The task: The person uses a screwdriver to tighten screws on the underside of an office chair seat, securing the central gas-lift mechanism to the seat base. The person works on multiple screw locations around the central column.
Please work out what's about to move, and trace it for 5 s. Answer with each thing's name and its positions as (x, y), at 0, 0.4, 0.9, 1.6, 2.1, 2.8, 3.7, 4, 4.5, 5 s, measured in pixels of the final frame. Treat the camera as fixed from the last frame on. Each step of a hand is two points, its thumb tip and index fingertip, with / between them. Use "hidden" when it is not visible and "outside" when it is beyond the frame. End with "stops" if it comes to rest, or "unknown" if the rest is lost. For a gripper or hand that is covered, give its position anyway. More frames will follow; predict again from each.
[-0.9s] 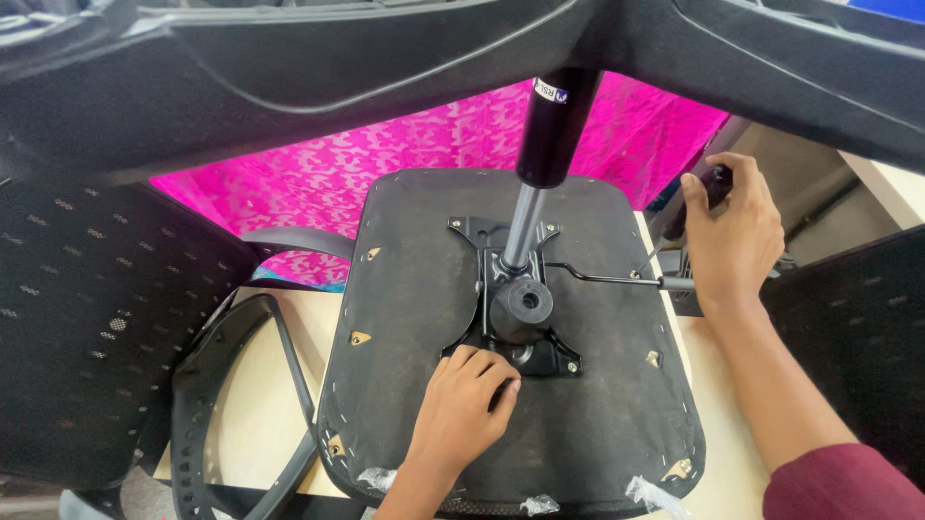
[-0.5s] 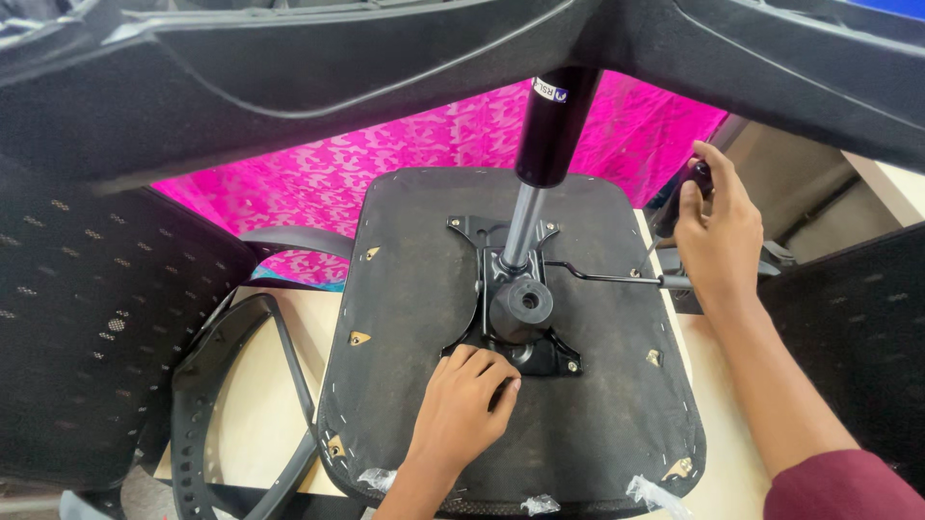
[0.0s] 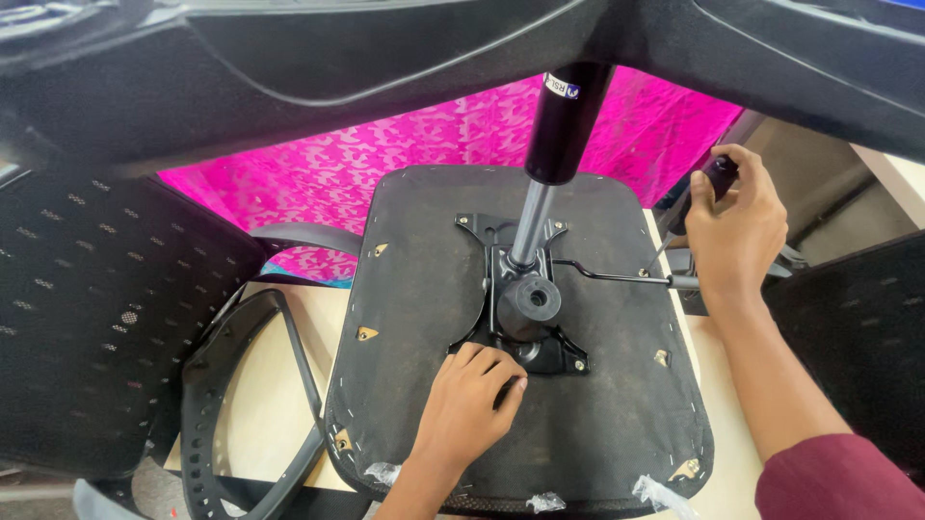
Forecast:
black-handled screwdriver: (689, 201) (691, 201) (672, 193) (403, 322) (355, 352) (297, 386) (262, 398) (262, 399) (292, 408) (259, 414)
silver screw: hidden (504, 384) (489, 376) (334, 422) (339, 431) hidden hidden hidden hidden hidden
left hand: (521, 381)/(517, 379) (525, 391)/(512, 377) (503, 382)/(489, 370) (341, 429)/(323, 418) (349, 436)/(337, 419) (349, 438)/(331, 422) (357, 450)/(338, 413) (354, 451)/(332, 413) (348, 446)/(322, 397) (337, 441)/(318, 393)
right hand: (695, 174)/(718, 154) (687, 191)/(728, 155) (661, 189)/(738, 157) (390, 330)/(412, 254) (343, 362)/(350, 285) (272, 416)/(248, 361) (249, 425)/(207, 382) (273, 422)/(223, 378) (270, 460)/(241, 429) (272, 458)/(213, 421)

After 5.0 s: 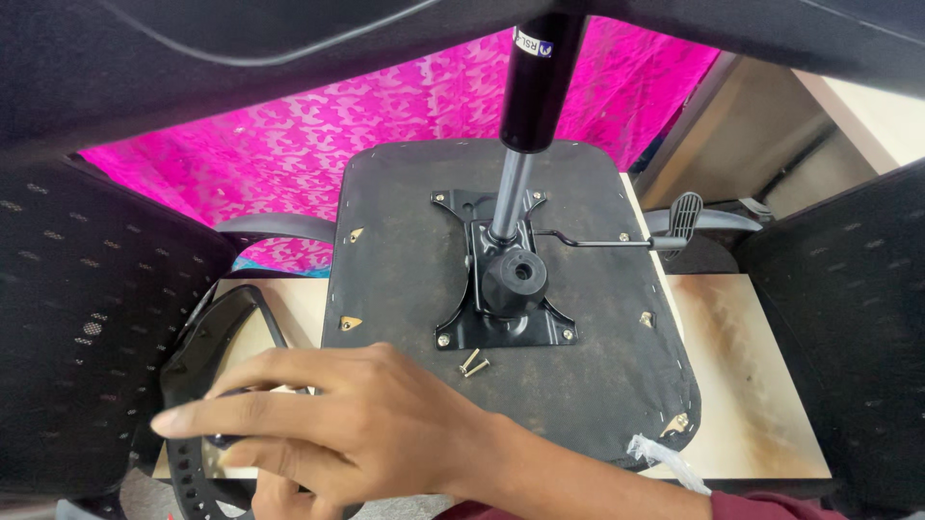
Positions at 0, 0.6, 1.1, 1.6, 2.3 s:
black-handled screwdriver: (238, 422) (244, 393) (248, 406) (257, 395) (234, 408)
left hand: (332, 441)/(307, 394) (346, 453)/(325, 428) (353, 452)/(319, 404) (357, 435)/(268, 402) (320, 423)/(272, 394)
right hand: (258, 466)/(188, 434) (239, 424)/(194, 385) (254, 435)/(199, 383) (225, 458)/(189, 421) (234, 444)/(173, 410)

